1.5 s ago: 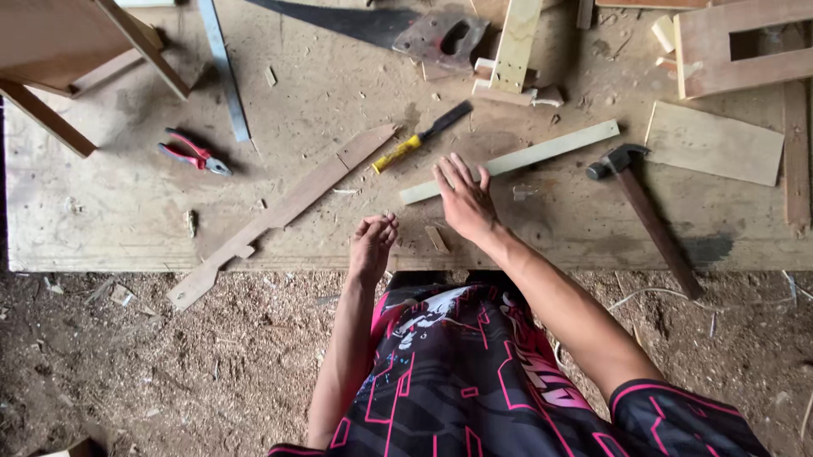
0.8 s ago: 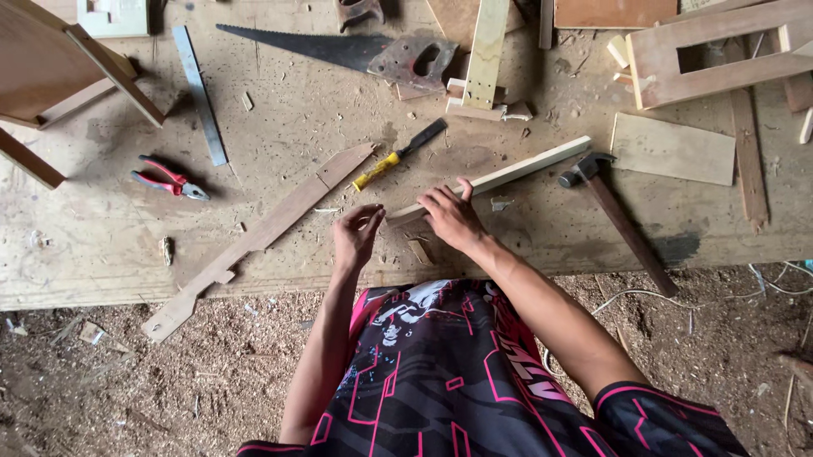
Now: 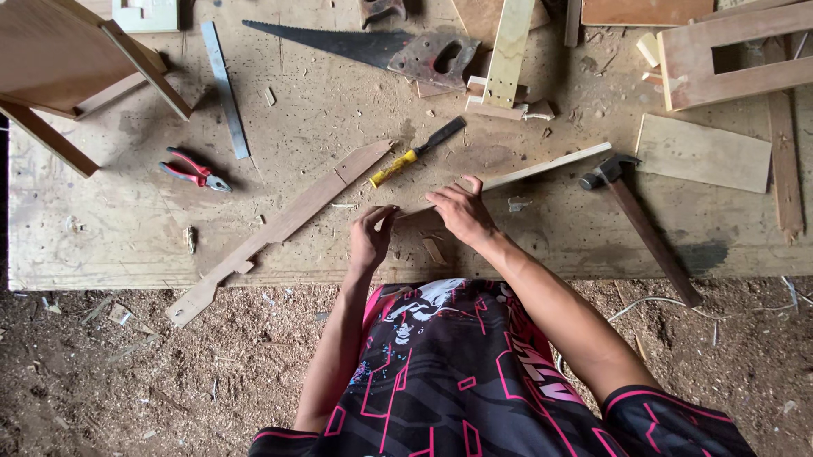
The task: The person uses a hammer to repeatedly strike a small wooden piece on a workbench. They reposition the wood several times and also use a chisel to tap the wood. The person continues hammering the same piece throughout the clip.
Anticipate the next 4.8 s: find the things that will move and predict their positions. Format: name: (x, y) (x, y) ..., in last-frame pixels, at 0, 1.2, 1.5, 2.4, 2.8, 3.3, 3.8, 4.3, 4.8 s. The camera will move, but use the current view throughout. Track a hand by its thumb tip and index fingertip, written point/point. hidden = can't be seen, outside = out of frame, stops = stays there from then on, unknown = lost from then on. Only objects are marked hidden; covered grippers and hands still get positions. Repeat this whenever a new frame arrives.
claw hammer with dark wooden handle: (638, 220) (636, 219) (600, 235) (469, 255) (471, 255) (464, 254) (461, 260) (445, 261) (434, 260)
left hand: (393, 215)/(395, 207) (397, 220)/(400, 210) (400, 224)/(400, 206) (400, 231)/(401, 211) (400, 233)/(400, 211) (404, 235)/(405, 216) (405, 232)/(387, 199) (406, 231)/(400, 211) (405, 244)/(404, 214)
right hand: (437, 206)/(429, 196) (611, 207)/(631, 195) (587, 207)/(601, 206) (438, 231)/(437, 212) (441, 229)/(442, 219) (444, 229)/(448, 214) (454, 234)/(458, 224) (447, 235)/(453, 229) (442, 229)/(448, 220)

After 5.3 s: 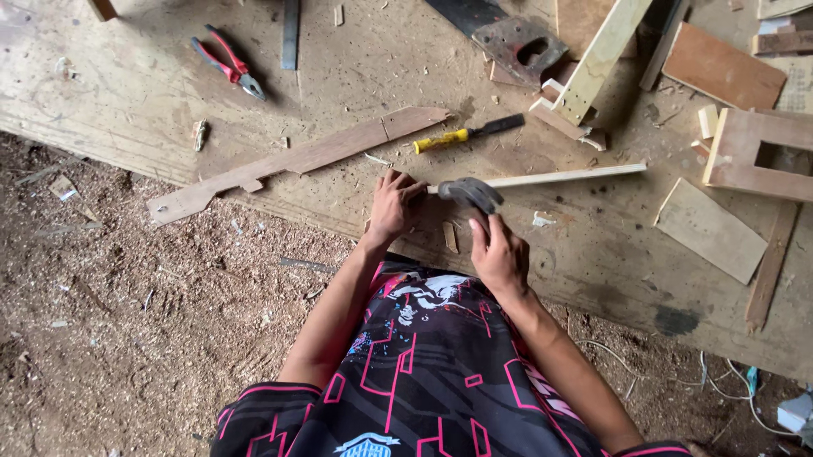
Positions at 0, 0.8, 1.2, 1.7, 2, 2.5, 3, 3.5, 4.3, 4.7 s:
long pale wooden strip: (537, 179) (535, 175) (536, 174) (532, 173) (567, 186) stops
claw hammer with dark wooden handle: (497, 244) (531, 250) (539, 251) (553, 238) (566, 240) (600, 255) stops
left hand: (416, 204)/(425, 181) (427, 195)/(425, 181) (425, 196)/(423, 178) (423, 188)/(419, 175) (437, 189)/(422, 161) (579, 179)/(578, 171) (610, 147)/(607, 140) (597, 139)/(588, 138) (487, 243)/(487, 242) (443, 229)/(440, 229)
right hand: (473, 218)/(480, 212) (517, 227)/(521, 233) (522, 229)/(525, 235) (531, 228)/(544, 218) (540, 231)/(551, 221) (593, 207)/(597, 204) (612, 191)/(611, 191) (602, 206)/(610, 191) (577, 251)/(585, 231) (547, 235)/(550, 219)

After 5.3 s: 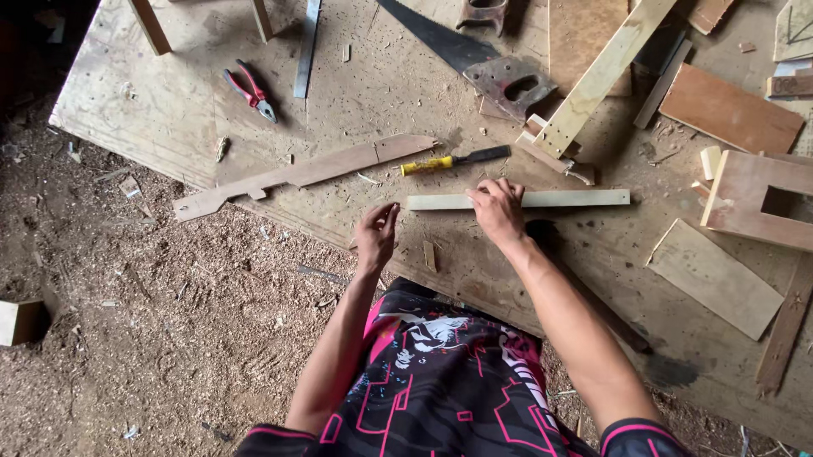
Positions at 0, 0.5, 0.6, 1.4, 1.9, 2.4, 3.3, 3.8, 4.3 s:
long pale wooden strip: (518, 199) (501, 192) (498, 192) (485, 191) (488, 189) (491, 190) (498, 194) (481, 184) (375, 141)
claw hammer with dark wooden handle: (575, 281) (575, 281) (560, 278) (487, 253) (451, 241) (446, 241) (480, 250) (542, 276) (546, 270)
left hand: (396, 208)/(397, 204) (394, 201)/(396, 191) (393, 200)/(395, 189) (394, 199)/(397, 186) (396, 202)/(401, 186) (394, 202)/(399, 186) (436, 222)/(437, 203) (440, 179)/(443, 158) (364, 125)/(339, 108)
right hand: (469, 198)/(467, 190) (534, 256)/(559, 240) (540, 269)/(562, 250) (475, 252)/(487, 243) (437, 225)/(446, 216) (431, 224)/(438, 217) (472, 240)/(485, 238) (535, 272)/(543, 272) (540, 263)/(546, 266)

